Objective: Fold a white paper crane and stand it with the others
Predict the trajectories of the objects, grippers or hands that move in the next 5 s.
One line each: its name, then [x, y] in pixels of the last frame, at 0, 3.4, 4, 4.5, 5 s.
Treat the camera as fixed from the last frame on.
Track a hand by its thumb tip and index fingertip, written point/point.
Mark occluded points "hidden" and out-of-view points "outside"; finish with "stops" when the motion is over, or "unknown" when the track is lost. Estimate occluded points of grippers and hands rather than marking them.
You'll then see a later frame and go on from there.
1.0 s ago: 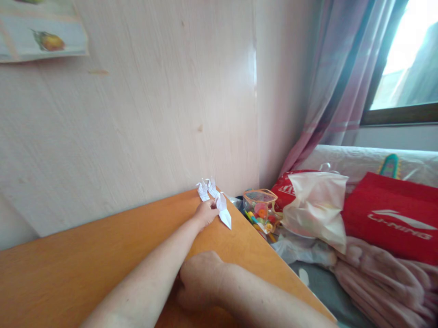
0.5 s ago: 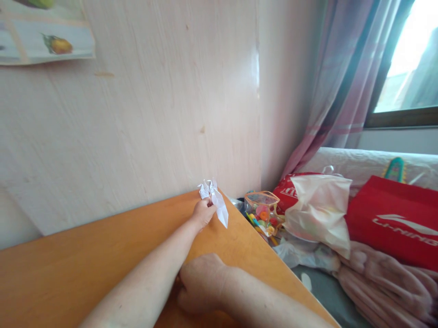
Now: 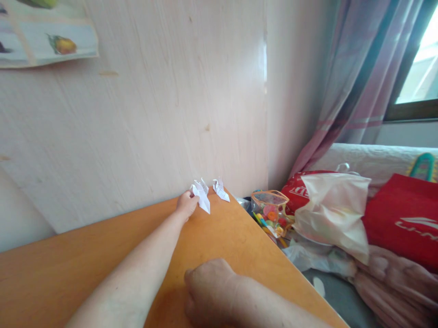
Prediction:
white paper crane: [201, 197] [184, 203] [189, 199] [199, 194] [201, 195]
white paper crane: [205, 187] [212, 192] stops
left hand: [200, 193]/[198, 190] [217, 206]/[214, 206] [194, 212]/[194, 214] [206, 207]/[205, 208] [206, 208]/[205, 210]
right hand: [188, 302]/[193, 291] [185, 313]/[185, 312] [191, 299]/[193, 297] [196, 297]/[196, 297] [195, 295]/[195, 297]

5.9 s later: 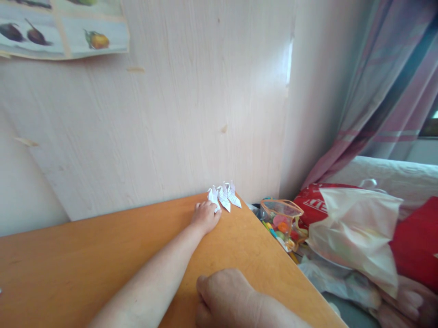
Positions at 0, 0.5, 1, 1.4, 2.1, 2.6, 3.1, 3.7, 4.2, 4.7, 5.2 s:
left hand: [220, 211]/[218, 213] [215, 208]/[215, 212] [204, 223]/[206, 224] [147, 253]/[150, 257] [99, 295]/[90, 316] [105, 295]/[100, 310] [104, 296]/[99, 313] [101, 294]/[95, 312] [102, 296]/[98, 312] [109, 300]/[102, 318] [111, 302]/[106, 318]
right hand: [206, 304]/[204, 303] [207, 302]/[204, 304] [207, 307]/[206, 301] [210, 298]/[208, 295] [211, 288]/[213, 292] [209, 285]/[214, 286] [209, 283]/[215, 289] [210, 282]/[216, 289] [209, 282]/[216, 288] [209, 281]/[215, 288] [210, 286]/[214, 289]

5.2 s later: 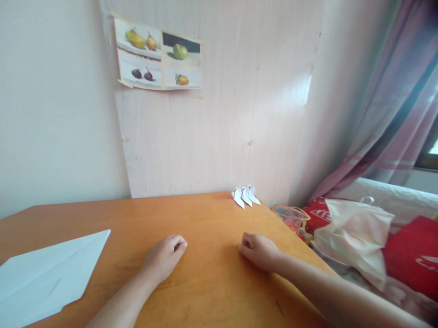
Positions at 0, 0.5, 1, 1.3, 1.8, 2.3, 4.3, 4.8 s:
white paper crane: [238, 197] [238, 195] [210, 205] [206, 208] stops
right hand: [244, 247]/[246, 250] [240, 210]/[239, 206] [222, 214]/[220, 213] [247, 201]/[245, 200] [242, 203]/[244, 205] [238, 199]/[240, 198] [249, 195]/[250, 195] [252, 197]/[253, 198]

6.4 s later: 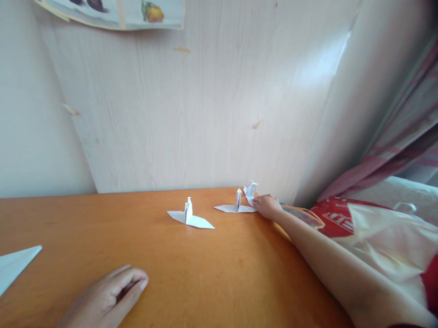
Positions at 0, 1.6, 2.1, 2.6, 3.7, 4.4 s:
white paper crane: [238, 202] [238, 196] stops
right hand: [255, 203]/[254, 203] [239, 210]/[241, 212] [238, 207]/[239, 211] [238, 207]/[240, 209] [238, 207]/[240, 208] [198, 238]/[201, 233]

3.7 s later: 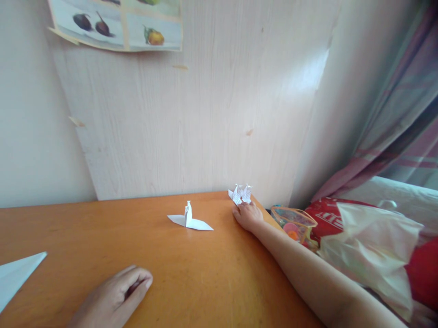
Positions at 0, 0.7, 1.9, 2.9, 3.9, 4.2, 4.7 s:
white paper crane: [188, 217] [189, 218] [210, 211] [221, 200] [226, 197] stops
right hand: [236, 209]/[238, 210] [199, 239]/[201, 235] [215, 210]/[216, 213] [218, 217]/[222, 218] [221, 217]/[228, 218] stops

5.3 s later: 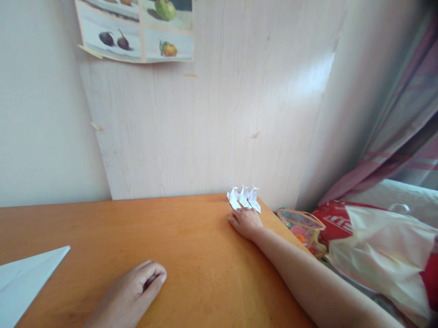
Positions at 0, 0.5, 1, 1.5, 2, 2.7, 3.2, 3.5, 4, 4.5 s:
white paper crane: [233, 199] [233, 199] [233, 199] [233, 199] [234, 199] [193, 236] [176, 252] stops
left hand: [166, 273]/[159, 289] [166, 274]/[160, 289] [166, 274]/[159, 289] [166, 273]/[159, 289] [165, 273]/[160, 289] [169, 275]/[180, 267] [174, 286]/[187, 273] stops
right hand: [229, 217]/[235, 219] [230, 217]/[236, 220] [230, 217]/[236, 220] [229, 218]/[232, 221] [231, 216]/[234, 218] [185, 288]/[189, 279] [194, 248]/[188, 247] [193, 231]/[189, 230] [190, 226]/[191, 232] [185, 226]/[187, 230]

